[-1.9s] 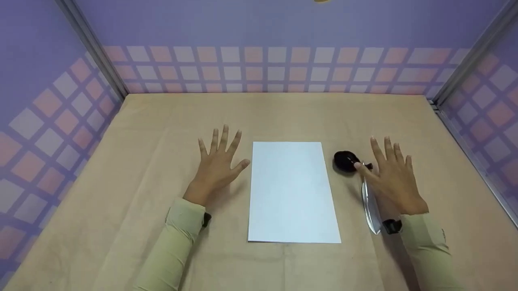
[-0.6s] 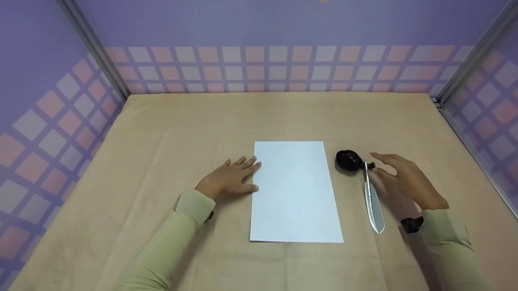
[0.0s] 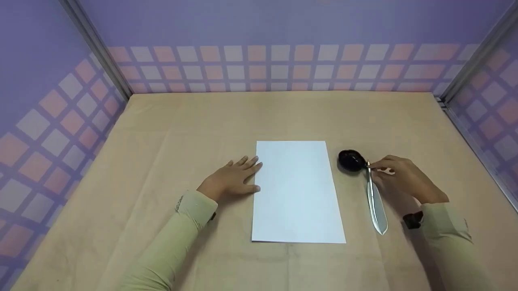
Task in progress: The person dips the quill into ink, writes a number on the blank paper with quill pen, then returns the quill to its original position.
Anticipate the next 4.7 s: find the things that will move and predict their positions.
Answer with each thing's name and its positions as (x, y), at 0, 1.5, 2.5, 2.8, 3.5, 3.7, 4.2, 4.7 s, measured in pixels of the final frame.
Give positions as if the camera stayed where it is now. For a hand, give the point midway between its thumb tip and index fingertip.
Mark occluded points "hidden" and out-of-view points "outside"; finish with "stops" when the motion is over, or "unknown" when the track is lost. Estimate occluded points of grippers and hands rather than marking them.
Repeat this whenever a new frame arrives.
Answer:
white feather quill pen: (375, 200) (376, 199) (372, 200) (372, 200) (380, 187) (381, 181) (381, 175) (393, 167)

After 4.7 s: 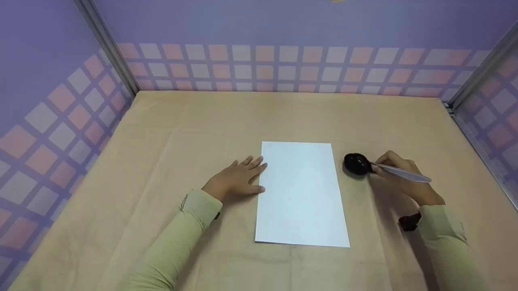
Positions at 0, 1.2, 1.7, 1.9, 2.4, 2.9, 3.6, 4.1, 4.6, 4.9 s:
white feather quill pen: (398, 172) (405, 163) (404, 164) (404, 160) (402, 155) (397, 150) (390, 149) (393, 148) stops
right hand: (372, 165) (367, 162) (365, 160) (364, 159) (361, 157) stops

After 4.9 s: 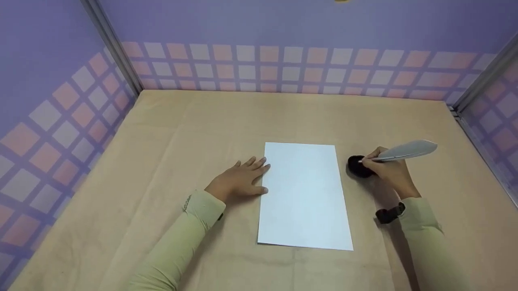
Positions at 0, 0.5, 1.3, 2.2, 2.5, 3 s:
white feather quill pen: (399, 153) (397, 152) (379, 144) (360, 145) (358, 146) (349, 151)
right hand: (361, 158) (357, 154) (339, 145) (324, 146) (322, 146) (315, 147)

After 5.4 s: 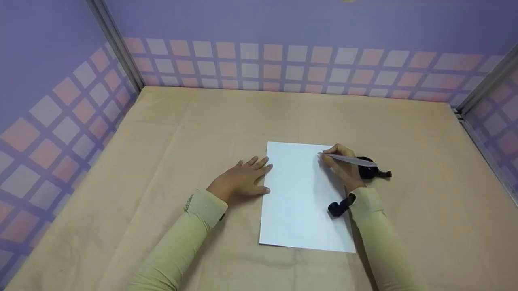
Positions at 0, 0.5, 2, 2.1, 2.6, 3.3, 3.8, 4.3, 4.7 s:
white feather quill pen: (348, 159) (346, 160) (342, 159) (341, 159) (339, 158) (336, 158) (333, 158) stops
right hand: (320, 152) (320, 154) (314, 154) (314, 154) (312, 154) (310, 153) (306, 153) stops

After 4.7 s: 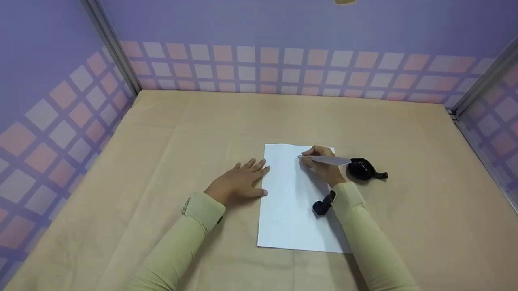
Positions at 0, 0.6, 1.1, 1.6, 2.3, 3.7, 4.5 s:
white feather quill pen: (326, 160) (324, 159) (321, 160) (319, 161) stops
right hand: (301, 155) (299, 155) (296, 156) (294, 156) (292, 157) (288, 160) (286, 162)

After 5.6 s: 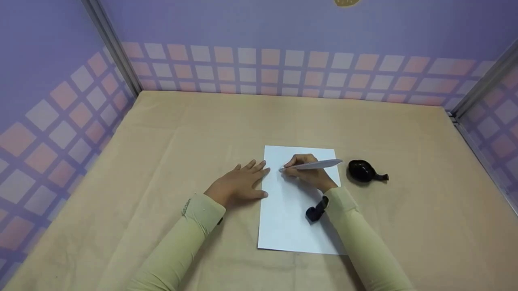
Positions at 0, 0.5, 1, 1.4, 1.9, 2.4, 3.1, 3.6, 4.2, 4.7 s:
white feather quill pen: (312, 165) (311, 166) (311, 167) (309, 169) (307, 171) (307, 172) (305, 176) (305, 178) (305, 180) (305, 183)
right hand: (282, 167) (281, 168) (279, 171) (278, 174) (276, 177) (276, 179) (275, 185) (275, 188) (275, 192) (275, 198)

